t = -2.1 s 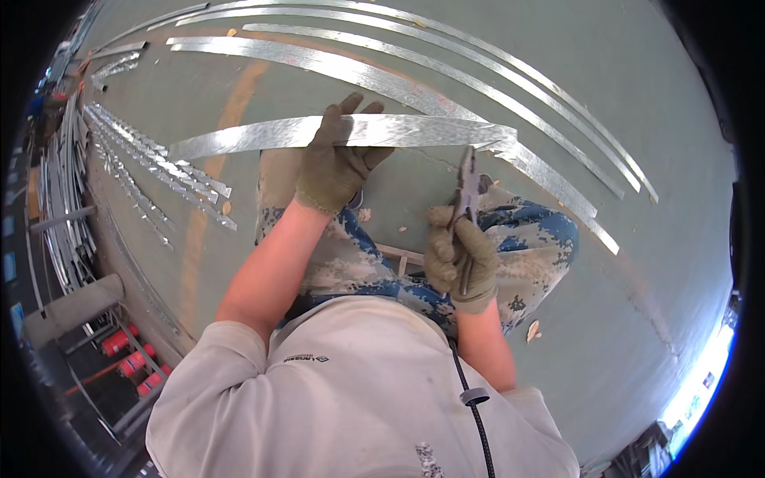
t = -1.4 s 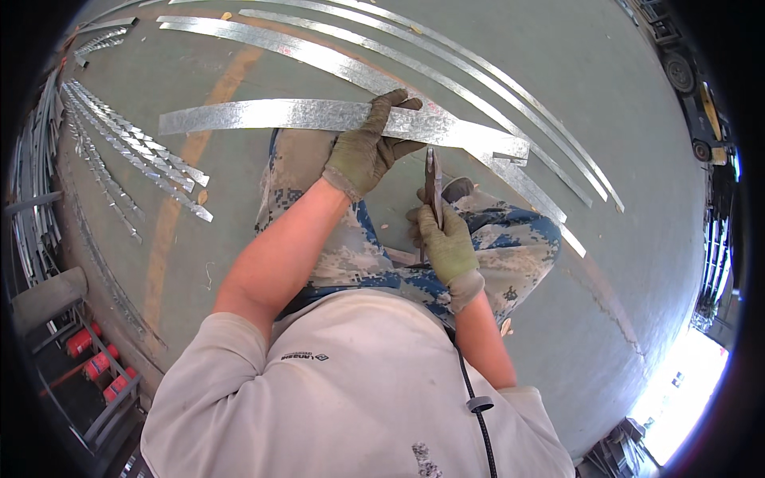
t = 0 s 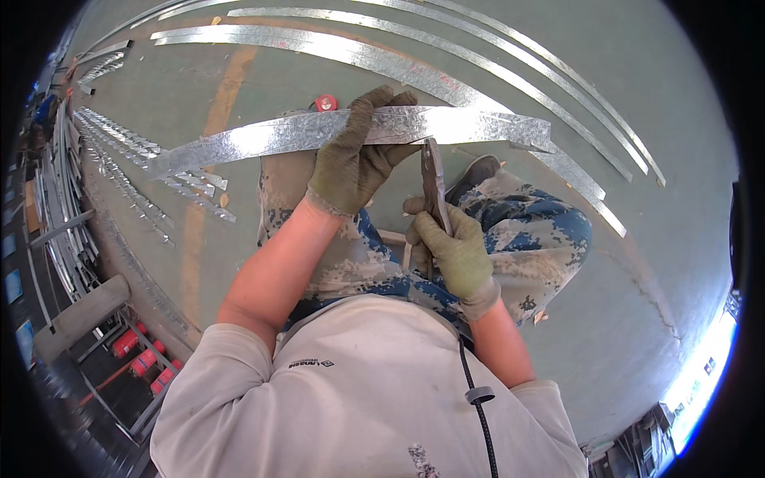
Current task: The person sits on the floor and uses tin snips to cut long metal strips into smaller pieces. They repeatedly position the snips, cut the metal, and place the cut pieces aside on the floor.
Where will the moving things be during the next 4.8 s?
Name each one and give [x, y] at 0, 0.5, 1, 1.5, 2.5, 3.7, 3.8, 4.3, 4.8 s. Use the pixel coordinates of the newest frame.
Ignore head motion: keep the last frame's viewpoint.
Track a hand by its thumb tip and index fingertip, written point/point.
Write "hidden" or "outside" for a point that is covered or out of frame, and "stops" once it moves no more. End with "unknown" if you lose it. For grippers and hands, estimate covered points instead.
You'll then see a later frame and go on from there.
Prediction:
notched galvanized metal strip: [382, 125] [393, 125] [382, 120] [382, 120] [387, 121] [422, 121] [431, 121] [410, 115] [392, 116]
steel pliers: [435, 191] [433, 196] [478, 198] [452, 189] [445, 181] [446, 196] [446, 199] [489, 196] [440, 197]
left hand: [356, 106]/[390, 93] [354, 108]/[383, 90] [351, 99]/[383, 88] [360, 94]/[388, 88] [346, 103]/[377, 93] [322, 102]/[355, 92] [319, 103]/[351, 91] [335, 95]/[366, 81] [349, 100]/[377, 87]
right hand: [420, 214]/[407, 210] [434, 228]/[397, 224] [473, 217]/[444, 203] [438, 206]/[437, 190] [431, 200]/[426, 195] [438, 228]/[411, 228] [447, 239]/[408, 239] [495, 217]/[459, 211] [428, 212]/[421, 199]

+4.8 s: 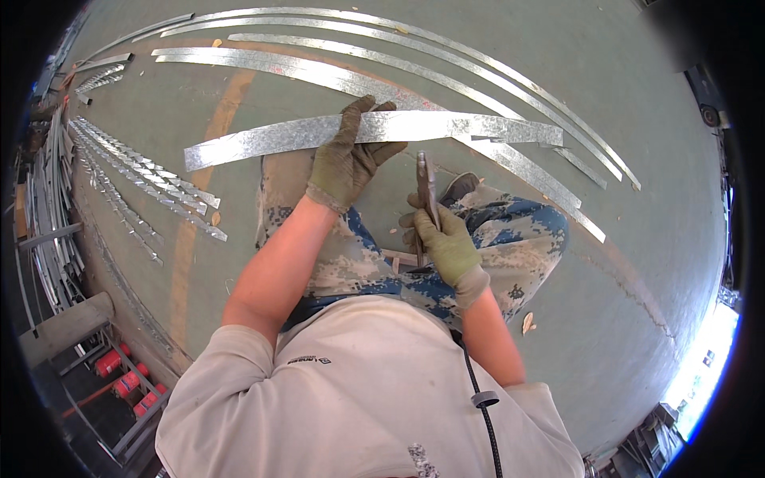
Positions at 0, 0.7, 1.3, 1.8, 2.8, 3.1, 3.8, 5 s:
notched galvanized metal strip: [385, 125] [378, 128] [375, 127] [406, 122] [391, 126] [384, 128] [381, 129] [393, 129]
steel pliers: [427, 200] [416, 183] [419, 184] [416, 182] [413, 191] [414, 186] [414, 188] [434, 187]
left hand: [349, 110]/[372, 101] [352, 112]/[374, 103] [348, 107]/[380, 105] [337, 106]/[367, 96] [341, 110]/[376, 104] [343, 111]/[375, 105] [342, 106]/[380, 105] [358, 110]/[388, 103]
right hand: [417, 212]/[410, 203] [404, 200]/[404, 191] [409, 199]/[401, 199] [412, 206]/[387, 210] [405, 205]/[399, 194] [403, 200]/[401, 190] [402, 202]/[392, 205] [440, 199]/[411, 205]

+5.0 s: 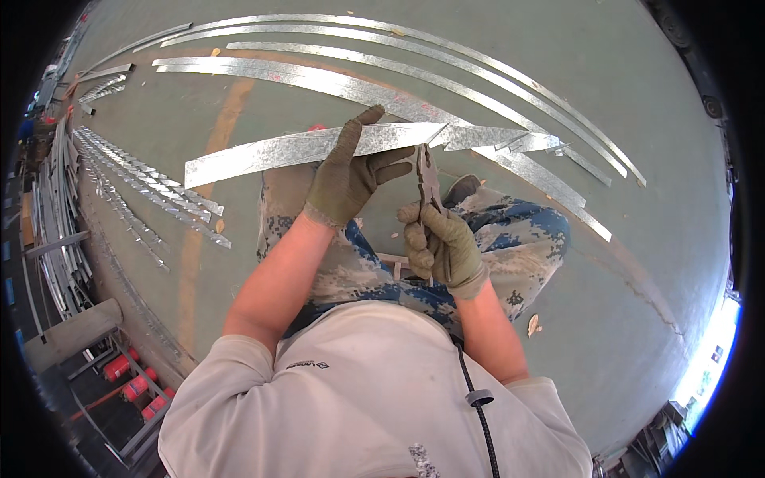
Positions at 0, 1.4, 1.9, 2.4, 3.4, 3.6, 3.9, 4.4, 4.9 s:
notched galvanized metal strip: [385, 137] [398, 135] [399, 136] [404, 132] [419, 126] [426, 122] [406, 125] [437, 139] [424, 138]
steel pliers: [428, 195] [403, 193] [399, 194] [403, 194] [396, 194] [398, 189] [403, 187] [440, 192] [404, 201]
left hand: [349, 120]/[380, 111] [328, 124]/[363, 118] [329, 124]/[362, 117] [342, 124]/[365, 115] [328, 121]/[355, 110] [329, 122]/[356, 110] [339, 119]/[364, 111] [317, 122]/[345, 118] [321, 123]/[348, 123]
right hand: [434, 206]/[405, 214] [394, 210]/[392, 203] [387, 210]/[381, 211] [391, 209]/[384, 209] [389, 216]/[370, 224] [399, 214]/[369, 219] [408, 199]/[381, 210] [444, 200]/[421, 205] [398, 209]/[391, 207]

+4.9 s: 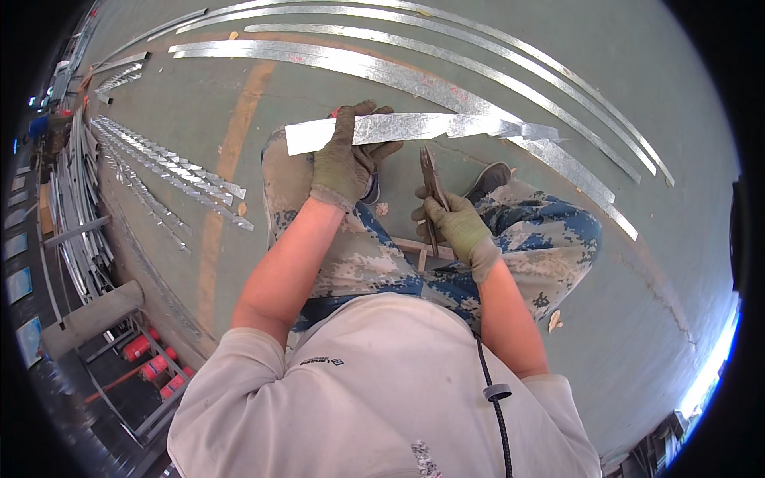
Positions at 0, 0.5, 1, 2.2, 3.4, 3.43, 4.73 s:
notched galvanized metal strip: [454, 124] [461, 120] [464, 123] [512, 103] [459, 141] [460, 141] [455, 134]
steel pliers: [432, 190] [434, 180] [434, 180] [446, 173] [439, 188] [437, 189] [405, 181]
left hand: [343, 107]/[372, 107] [339, 106]/[369, 103] [343, 109]/[374, 105] [314, 108]/[349, 91] [358, 107]/[381, 105] [358, 106]/[381, 105] [362, 110]/[377, 110]
right hand: [426, 199]/[418, 195] [427, 193]/[418, 184] [426, 190]/[418, 186] [451, 199]/[416, 206] [434, 190]/[411, 191] [430, 193]/[409, 194] [397, 194]/[390, 195]

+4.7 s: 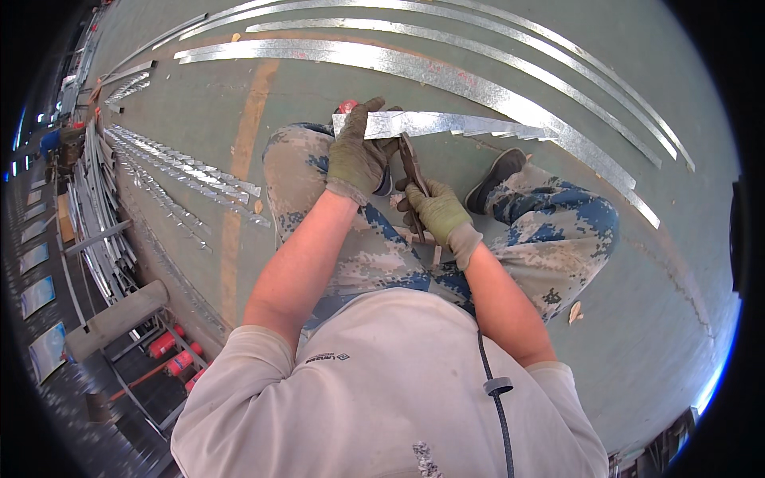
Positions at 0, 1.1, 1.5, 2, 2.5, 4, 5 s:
notched galvanized metal strip: [460, 123] [462, 111] [465, 107] [459, 111] [457, 115] [464, 116] [486, 108]
left hand: [361, 105]/[379, 103] [336, 100]/[365, 99] [345, 101]/[377, 98] [358, 101]/[383, 97] [354, 102]/[386, 99] [345, 110]/[384, 109] [346, 105]/[384, 103]
right hand: [405, 186]/[399, 188] [415, 188]/[398, 204] [431, 178]/[400, 187] [420, 183]/[401, 187] [401, 187]/[395, 187] [416, 187]/[397, 202] [418, 187]/[393, 209]

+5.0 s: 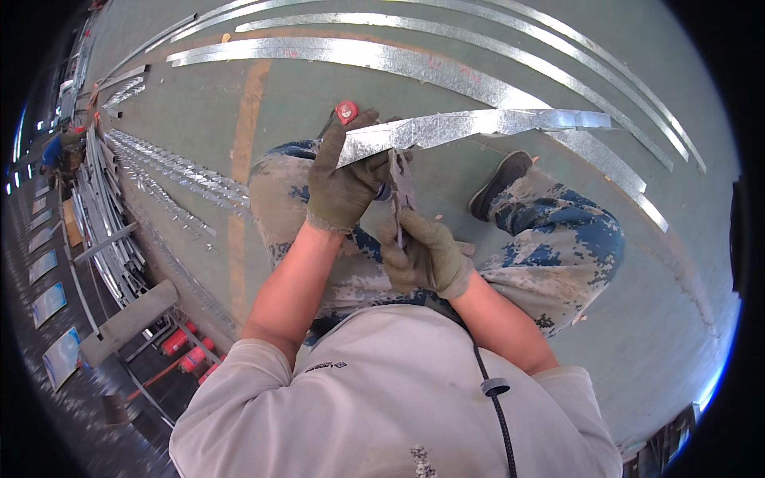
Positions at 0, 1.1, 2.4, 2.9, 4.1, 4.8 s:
notched galvanized metal strip: [484, 122] [371, 194] [611, 115] [553, 126] [451, 131] [445, 125]
steel pliers: [402, 195] [427, 61] hidden hidden [420, 212] [390, 192]
left hand: [331, 127]/[373, 118] [308, 60]/[368, 79] [357, 116]/[358, 98] [279, 148]/[333, 122] [370, 146]/[385, 137] [361, 138]/[377, 127]
right hand: [411, 209]/[384, 234] [383, 122]/[387, 91] unknown

